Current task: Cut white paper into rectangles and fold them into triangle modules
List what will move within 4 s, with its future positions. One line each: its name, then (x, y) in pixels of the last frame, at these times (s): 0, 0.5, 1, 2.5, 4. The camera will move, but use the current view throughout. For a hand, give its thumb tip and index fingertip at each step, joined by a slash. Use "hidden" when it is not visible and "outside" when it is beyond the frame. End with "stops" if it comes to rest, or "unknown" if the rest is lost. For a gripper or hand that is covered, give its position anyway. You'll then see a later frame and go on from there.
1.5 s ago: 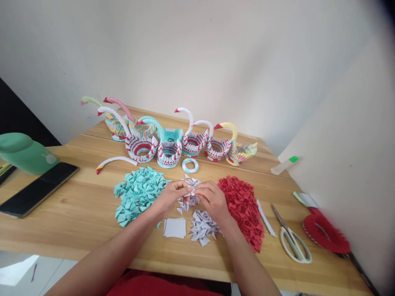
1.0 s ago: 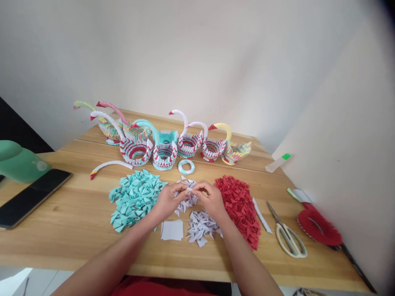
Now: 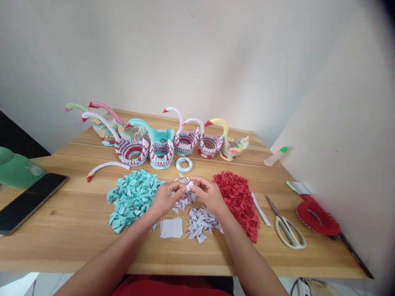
right hand: (191, 187)/(189, 182) (193, 186)/(194, 191) (190, 188)/(191, 194) stops

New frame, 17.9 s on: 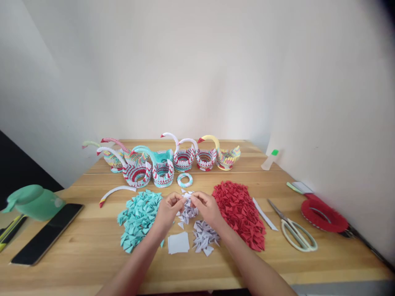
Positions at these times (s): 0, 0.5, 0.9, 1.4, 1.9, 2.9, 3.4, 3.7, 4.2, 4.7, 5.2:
left hand: (187, 198)/(183, 205) (182, 200)/(182, 209) (183, 202)/(184, 209) (183, 202)/(184, 207) (182, 202)/(181, 200) (182, 202)/(186, 202) (182, 202)/(186, 204) (182, 203)/(186, 206) (181, 203)/(186, 205) (185, 205)/(188, 199) (185, 206)/(188, 198)
right hand: (193, 196)/(192, 205) (189, 199)/(190, 206) (188, 201)/(189, 206) (188, 200)/(187, 206) (187, 200)/(185, 198) (188, 201)/(184, 198) (187, 202)/(184, 198) (187, 202)/(183, 199) (187, 203)/(183, 199) (189, 201)/(188, 199) (188, 203)/(186, 204)

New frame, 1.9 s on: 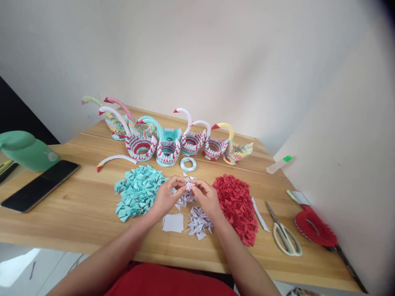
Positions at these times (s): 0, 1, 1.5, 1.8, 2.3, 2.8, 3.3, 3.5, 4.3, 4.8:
left hand: (187, 187)/(185, 185) (187, 188)/(191, 188) (187, 188)/(190, 190) (187, 188)/(190, 192) (185, 188)/(190, 191) (189, 191)/(194, 186) (188, 191)/(193, 185) (187, 190)/(193, 183) (184, 188)/(187, 176) (187, 190)/(193, 182)

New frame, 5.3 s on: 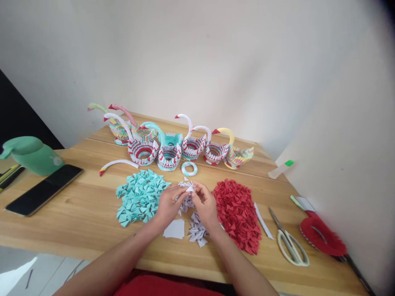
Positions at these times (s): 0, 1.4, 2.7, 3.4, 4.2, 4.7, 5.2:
left hand: (189, 191)/(193, 191) (186, 193)/(187, 196) (186, 191)/(186, 196) (186, 190)/(184, 197) (190, 193)/(187, 199) (190, 192)/(188, 196) (190, 193)/(191, 190)
right hand: (193, 191)/(192, 185) (190, 193)/(190, 193) (190, 192)/(189, 192) (189, 193)/(188, 193) (192, 190)/(192, 187) (192, 191)/(190, 191) (195, 191)/(191, 186)

